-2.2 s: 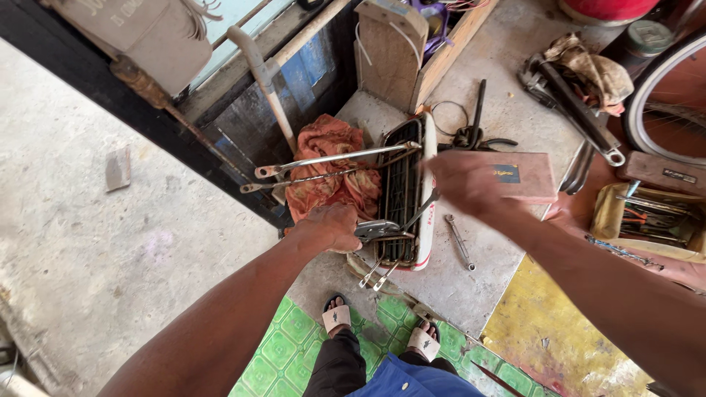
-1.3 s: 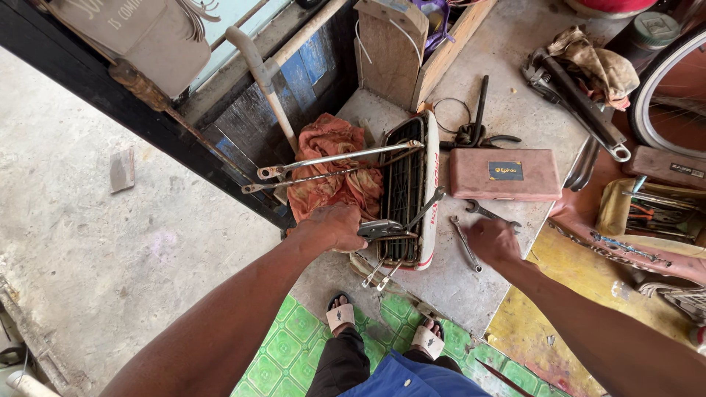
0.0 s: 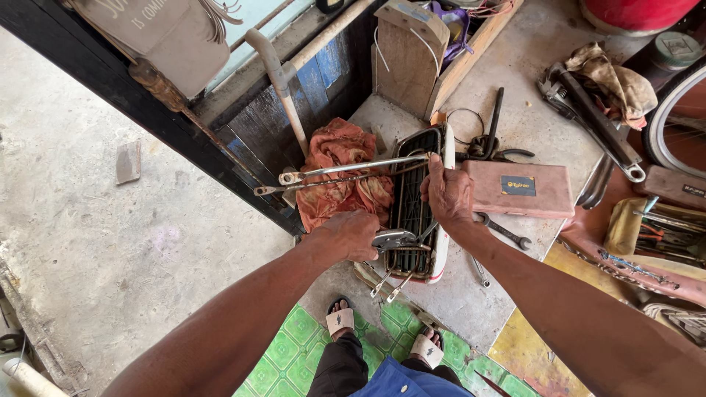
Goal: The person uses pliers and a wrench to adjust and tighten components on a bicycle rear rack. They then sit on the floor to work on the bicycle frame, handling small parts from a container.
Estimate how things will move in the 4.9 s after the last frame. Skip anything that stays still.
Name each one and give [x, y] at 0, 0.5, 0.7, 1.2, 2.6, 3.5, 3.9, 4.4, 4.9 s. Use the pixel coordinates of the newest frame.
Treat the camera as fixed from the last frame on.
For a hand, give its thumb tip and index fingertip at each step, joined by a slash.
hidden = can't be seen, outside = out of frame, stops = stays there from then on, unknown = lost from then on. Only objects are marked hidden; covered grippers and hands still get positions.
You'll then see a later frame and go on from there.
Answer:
locking pliers: [386, 238] [387, 239] [388, 239] [390, 239] [394, 239] [399, 240] stops
small dark wrench: [428, 230] [428, 231] [426, 233] [427, 234] [430, 232] [438, 234] [427, 270] [428, 258] [431, 255]
right hand: [433, 154]/[426, 196] [427, 158]/[426, 197] [421, 164]/[427, 194] [404, 204]/[437, 214] [405, 217]/[441, 212] [447, 219]/[457, 229] [430, 280]/[431, 290] [427, 268]/[427, 277] [434, 264]/[439, 275]

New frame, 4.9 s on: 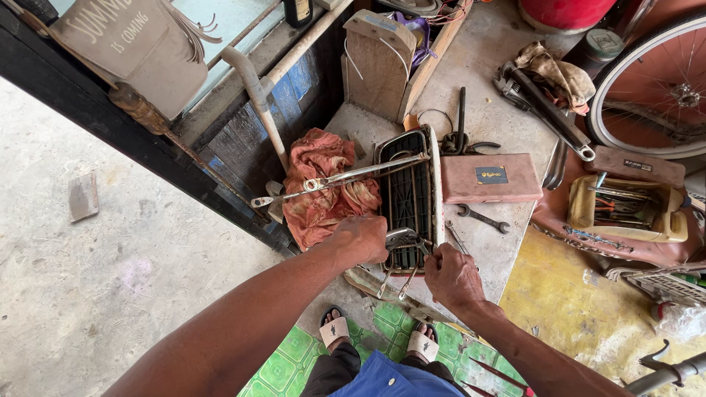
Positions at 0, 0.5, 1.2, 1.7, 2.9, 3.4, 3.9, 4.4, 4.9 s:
small dark wrench: [425, 249] [426, 244] [428, 244] [430, 245] [435, 261] [444, 233] [433, 235] [430, 233] [441, 228]
right hand: [428, 257]/[433, 268] [436, 249]/[438, 256] [438, 249]/[440, 254] [440, 247]/[440, 253] [438, 265]/[443, 276] [454, 234]/[464, 241] [442, 234]/[451, 238] [438, 227]/[443, 225] [436, 231]/[449, 222]

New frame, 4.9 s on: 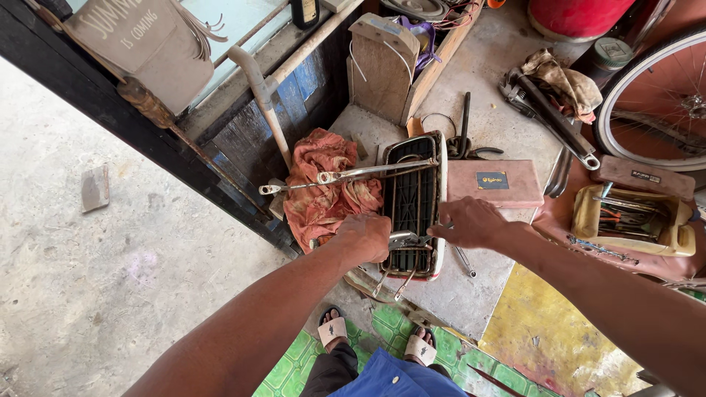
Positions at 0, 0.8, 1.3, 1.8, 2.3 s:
locking pliers: [397, 238] [396, 239] [395, 241] [384, 240] [380, 239]
left hand: [371, 250]/[372, 242] [371, 248]/[372, 238] [371, 248]/[370, 238] [364, 260]/[344, 258] [350, 260]/[343, 256]
right hand: [433, 233]/[448, 225] [425, 255]/[450, 224] [428, 252]/[453, 238] [426, 253]/[447, 239] [425, 255]/[445, 236]

